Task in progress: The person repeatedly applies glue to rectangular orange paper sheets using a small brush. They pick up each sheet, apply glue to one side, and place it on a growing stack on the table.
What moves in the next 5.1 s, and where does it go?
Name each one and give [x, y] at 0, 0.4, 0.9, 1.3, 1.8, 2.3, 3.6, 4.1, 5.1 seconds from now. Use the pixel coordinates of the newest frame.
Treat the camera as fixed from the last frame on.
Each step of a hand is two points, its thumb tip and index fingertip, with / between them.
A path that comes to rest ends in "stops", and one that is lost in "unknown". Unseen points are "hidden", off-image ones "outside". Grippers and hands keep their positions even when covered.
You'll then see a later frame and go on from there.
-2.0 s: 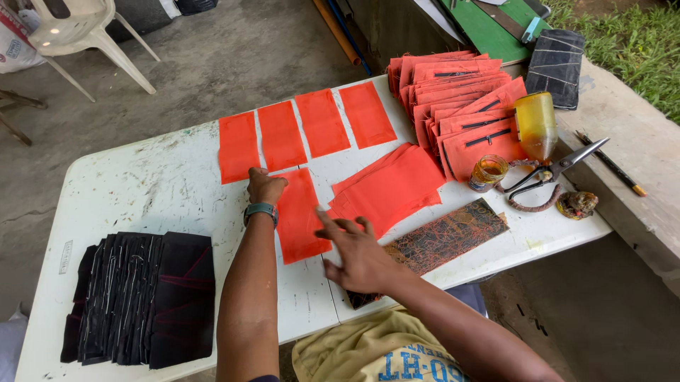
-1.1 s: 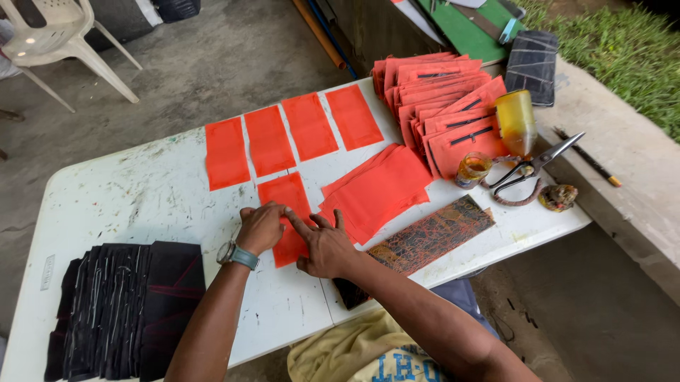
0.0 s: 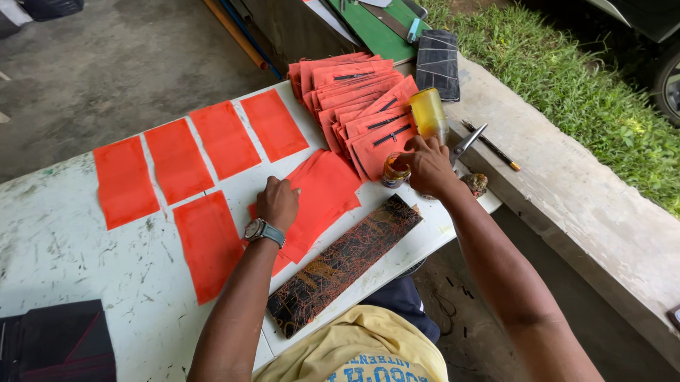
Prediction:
orange rectangular sheet: [316, 202] [318, 190] [346, 195] [372, 228] [365, 239] [368, 232] [348, 249] [360, 243] [359, 244]
left hand: [299, 190]/[289, 188] [302, 176]/[293, 174] [339, 218]/[338, 194] [347, 244]/[357, 214] [346, 246]/[357, 217] [335, 256]/[352, 226] [324, 261]/[334, 230] [334, 252]/[342, 226] [332, 256]/[348, 232]
right hand: [416, 172]/[393, 168] [436, 175]/[405, 157] [428, 177]/[431, 137] [421, 209]/[427, 163] [437, 260]/[432, 209] [417, 267]/[411, 219] [379, 305]/[349, 276] [413, 181]/[406, 164] [410, 283]/[398, 232]

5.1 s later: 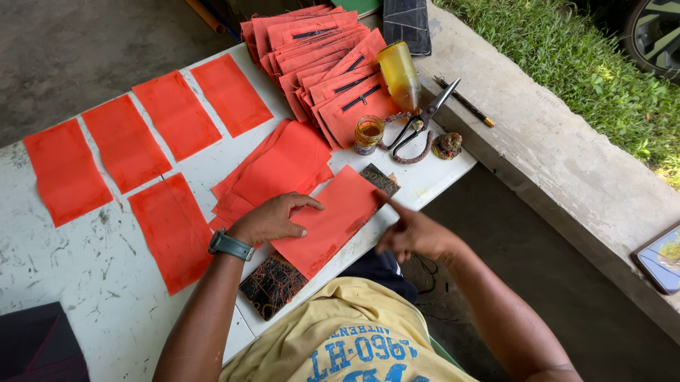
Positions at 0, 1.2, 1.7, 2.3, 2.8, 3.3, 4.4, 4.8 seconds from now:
orange rectangular sheet: [329, 221] [328, 220] [325, 221] [328, 219] [328, 218] [330, 217] [331, 225] [306, 222]
left hand: [305, 235]/[321, 209] [304, 240]/[318, 219] [305, 241]/[316, 219] [307, 239]/[318, 217] [307, 237]/[319, 216] [307, 237]/[319, 215] [345, 189]/[349, 184] [356, 218]/[363, 215]
right hand: [387, 255]/[372, 204] [371, 260]/[342, 233] [378, 234]/[364, 212] [382, 146]/[362, 133] [416, 208]/[390, 157] [377, 286]/[337, 242] [378, 147]/[363, 136] [385, 154]/[366, 133]

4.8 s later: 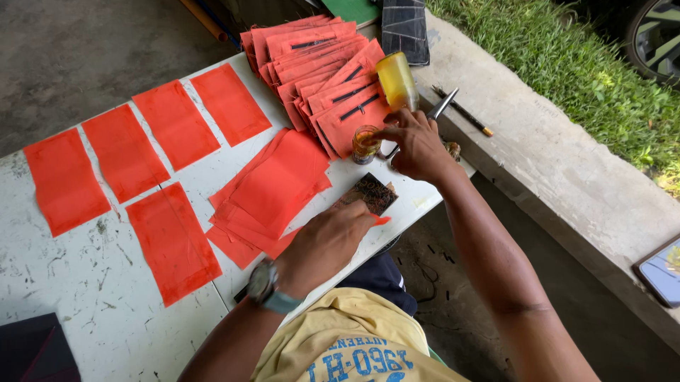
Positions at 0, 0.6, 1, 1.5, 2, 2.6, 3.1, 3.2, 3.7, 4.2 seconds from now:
orange rectangular sheet: [308, 236] [374, 207] [335, 194] [319, 196] [316, 200] [317, 202] [317, 202] [315, 204] [315, 204] [319, 199]
left hand: [358, 233]/[366, 229] [366, 215]/[374, 176] [311, 187]/[303, 158] [294, 193]/[284, 165] [288, 195]/[259, 166] [287, 191]/[264, 163] [289, 197]/[269, 163] [289, 199]/[270, 165] [285, 202]/[270, 168] [291, 194]/[276, 158]
right hand: [388, 166]/[369, 145] [475, 149]/[483, 105] [440, 246]/[421, 190] [391, 240]/[370, 200] [389, 259]/[359, 210] [393, 269]/[358, 235] [395, 253]/[360, 221] [394, 242]/[364, 203] [399, 220]/[372, 192] [389, 248]/[359, 227]

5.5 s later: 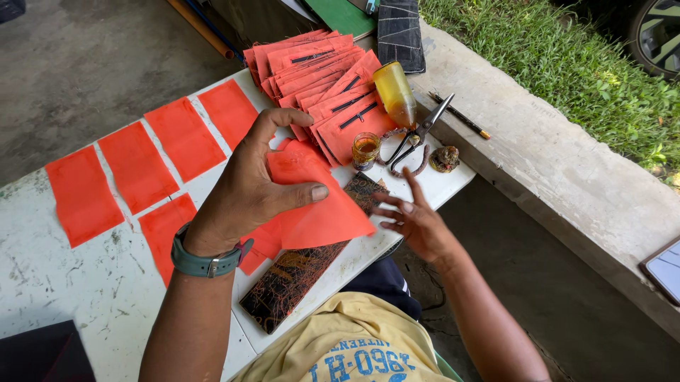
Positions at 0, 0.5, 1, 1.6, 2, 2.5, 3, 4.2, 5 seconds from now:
orange rectangular sheet: [316, 205] [330, 212] [309, 222] [304, 242] [306, 241] [304, 246] [302, 240] [309, 242] [363, 218]
left hand: [327, 194]/[311, 125] [310, 210]/[285, 147] [289, 238]/[264, 218] [285, 261]/[257, 235] [284, 265]/[252, 236] [277, 269]/[248, 242] [274, 266]/[244, 240] [327, 203]/[318, 165] [340, 184]/[314, 137]
right hand: [405, 201]/[403, 168] [402, 193]/[407, 142] [407, 221]/[403, 162] [373, 257]/[351, 213] [345, 330]/[297, 290] [353, 283]/[325, 222] [336, 328]/[289, 295] [381, 158]/[370, 152] [446, 152]/[461, 105]

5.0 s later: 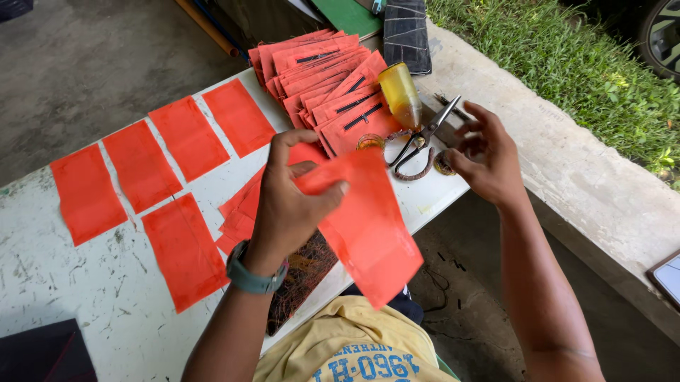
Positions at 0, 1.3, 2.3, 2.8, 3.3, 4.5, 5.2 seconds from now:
orange rectangular sheet: [363, 223] [311, 200] [310, 198] [312, 220] [180, 347] [124, 285] [128, 285]
left hand: [341, 188]/[314, 140] [284, 173]/[259, 157] [287, 174]/[263, 157] [309, 223]/[280, 193] [164, 369]/[105, 325] [106, 254]/[72, 238] [114, 256]/[55, 234]
right hand: [449, 155]/[465, 108] [366, 283]/[352, 228] [377, 257]/[344, 229] [384, 230]/[376, 178] [383, 233]/[366, 185] [405, 216]/[410, 170] [393, 217]/[394, 175]

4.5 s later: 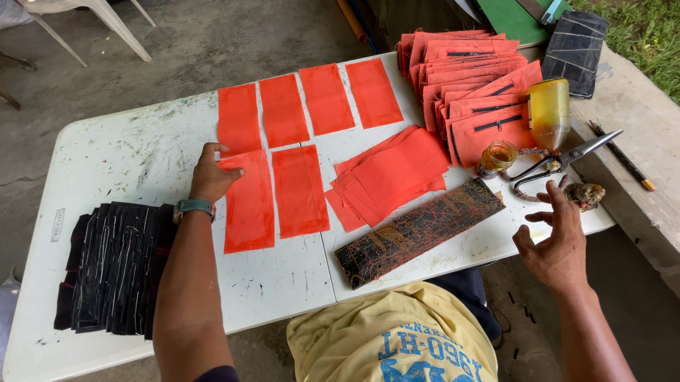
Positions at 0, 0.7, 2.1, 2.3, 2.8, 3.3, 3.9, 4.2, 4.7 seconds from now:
orange rectangular sheet: [396, 173] [396, 173] [434, 158] [450, 153] [544, 168] [492, 182] [456, 206] [457, 206] [451, 208]
left hand: [243, 172]/[225, 151] [245, 177]/[215, 144] [408, 144]/[394, 146] [423, 147]/[413, 136] [474, 204]/[482, 179] [450, 212]/[480, 180] [412, 221]/[444, 201] [417, 222]/[444, 200] [407, 219]/[434, 193]
right hand: [523, 229]/[550, 183] [511, 225]/[533, 183] [530, 188]/[512, 160] [551, 179]/[553, 143] [619, 197]/[613, 163] [574, 241]/[587, 188] [522, 264]/[497, 213] [510, 253]/[497, 210] [509, 251]/[496, 205]

